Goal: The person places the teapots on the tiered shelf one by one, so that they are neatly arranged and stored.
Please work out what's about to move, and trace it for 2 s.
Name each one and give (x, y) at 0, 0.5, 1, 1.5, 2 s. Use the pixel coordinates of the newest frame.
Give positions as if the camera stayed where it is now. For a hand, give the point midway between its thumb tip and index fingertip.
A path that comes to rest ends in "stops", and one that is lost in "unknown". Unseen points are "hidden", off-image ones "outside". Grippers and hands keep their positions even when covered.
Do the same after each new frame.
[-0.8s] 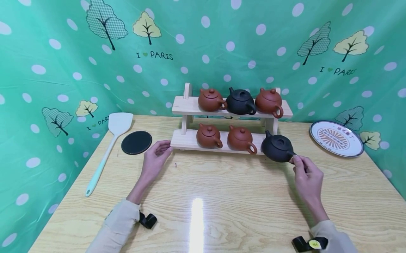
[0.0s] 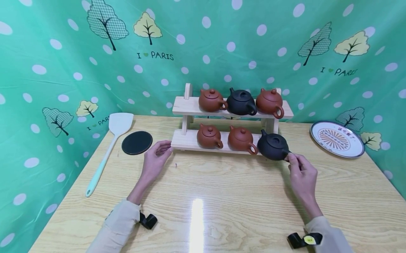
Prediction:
black clay teapot: (273, 146) (272, 145) (270, 144) (268, 142) (266, 141)
right hand: (288, 157) (286, 155) (282, 154) (280, 153) (279, 153)

